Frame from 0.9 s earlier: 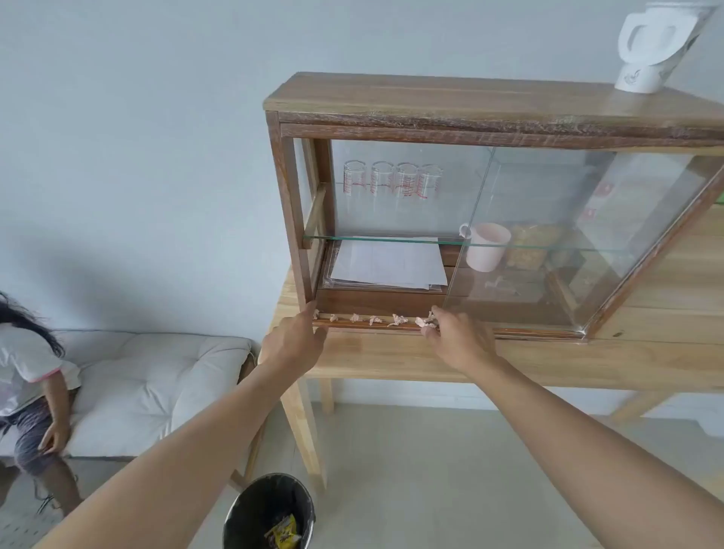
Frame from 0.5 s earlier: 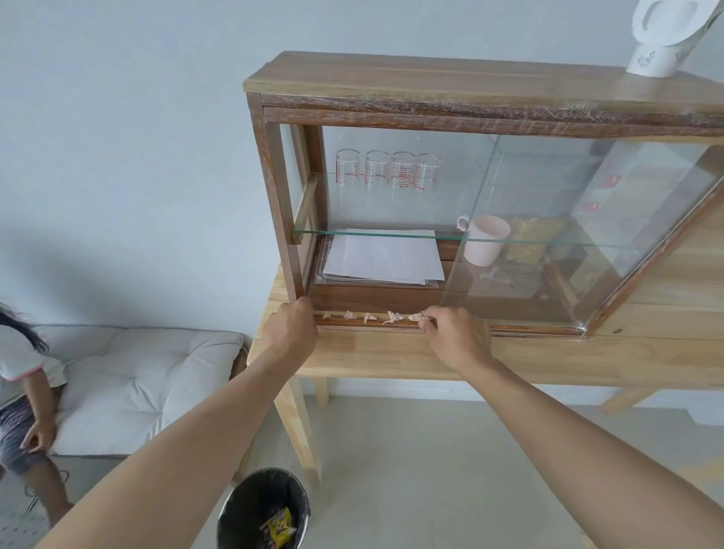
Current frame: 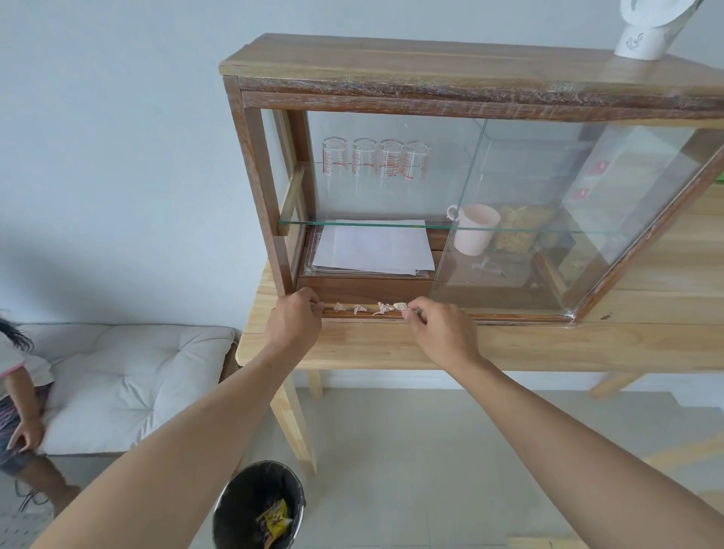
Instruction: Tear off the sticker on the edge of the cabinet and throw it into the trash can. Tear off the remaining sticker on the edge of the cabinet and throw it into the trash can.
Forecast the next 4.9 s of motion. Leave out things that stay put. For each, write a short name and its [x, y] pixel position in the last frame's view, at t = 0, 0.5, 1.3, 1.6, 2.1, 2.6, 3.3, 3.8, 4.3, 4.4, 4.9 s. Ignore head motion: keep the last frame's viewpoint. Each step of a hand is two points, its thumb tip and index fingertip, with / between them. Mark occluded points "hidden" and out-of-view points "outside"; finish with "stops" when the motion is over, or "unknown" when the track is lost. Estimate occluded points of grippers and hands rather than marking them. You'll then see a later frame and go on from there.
small white sticker scrap: [320, 307] [309, 322] [184, 445] [207, 502] [235, 512] hidden hidden hidden hidden hidden hidden
crumpled white sticker strip: [402, 307] [382, 337] [258, 457] [251, 492] [244, 512] hidden hidden hidden hidden hidden hidden
small white sticker scrap: [339, 307] [339, 307] [339, 307] [339, 307] [339, 307] [339, 307] [339, 307] [339, 307] [356, 305] [359, 307] [348, 309]
crumpled white sticker scrap: [382, 308] [382, 308] [382, 308] [382, 308] [382, 308] [382, 308] [382, 308] [382, 308] [382, 310] [382, 310] [383, 333]
left hand: [315, 302]/[315, 304] [307, 319]/[307, 324] [203, 457]/[202, 462] [212, 491]/[214, 500] [232, 517]/[223, 510] [194, 459]/[182, 442] [267, 339]/[258, 318] [339, 305]/[341, 303] [358, 299]/[359, 298] [362, 305]/[363, 302] [340, 308]/[345, 309]
right hand: [408, 308]/[408, 312] [387, 338]/[389, 342] [264, 454]/[261, 454] [257, 490]/[255, 491] [260, 512]/[264, 493] [222, 465]/[234, 440] [328, 340]/[336, 328] [383, 309]/[393, 294] [388, 310]/[386, 310] [390, 311]/[388, 313] [386, 336]/[385, 340]

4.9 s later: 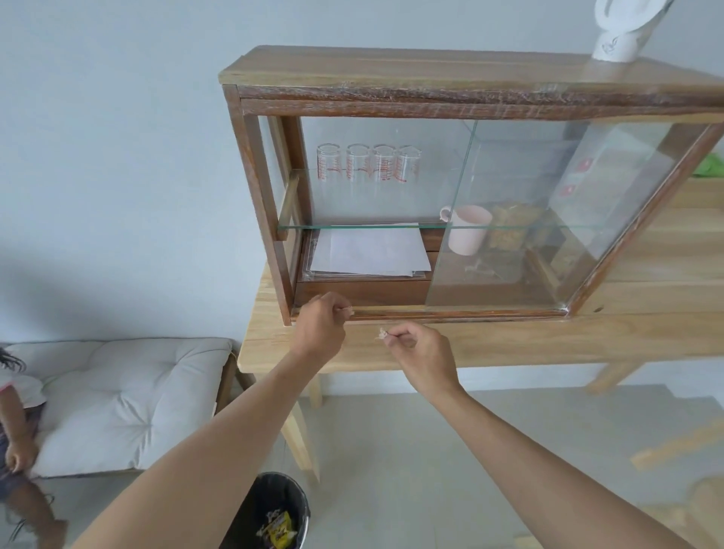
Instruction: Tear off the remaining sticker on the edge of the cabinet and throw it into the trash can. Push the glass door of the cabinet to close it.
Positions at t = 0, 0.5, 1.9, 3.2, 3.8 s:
small white sticker scrap: [347, 311] [230, 460] hidden hidden hidden
small white sticker scrap: [351, 312] [235, 459] hidden hidden hidden
crumpled white sticker scrap: [384, 334] [277, 443] hidden hidden hidden
sliding glass cabinet door: [535, 217] [535, 217] [535, 217] [489, 221] [403, 222]
left hand: [340, 310]/[344, 311] [233, 458]/[233, 461] [187, 457]/[181, 421] [302, 290]/[283, 244] [298, 295]/[282, 246]
right hand: [387, 336]/[386, 341] [275, 447]/[275, 450] [216, 440]/[226, 413] [428, 258]/[439, 200] [339, 256]/[336, 198]

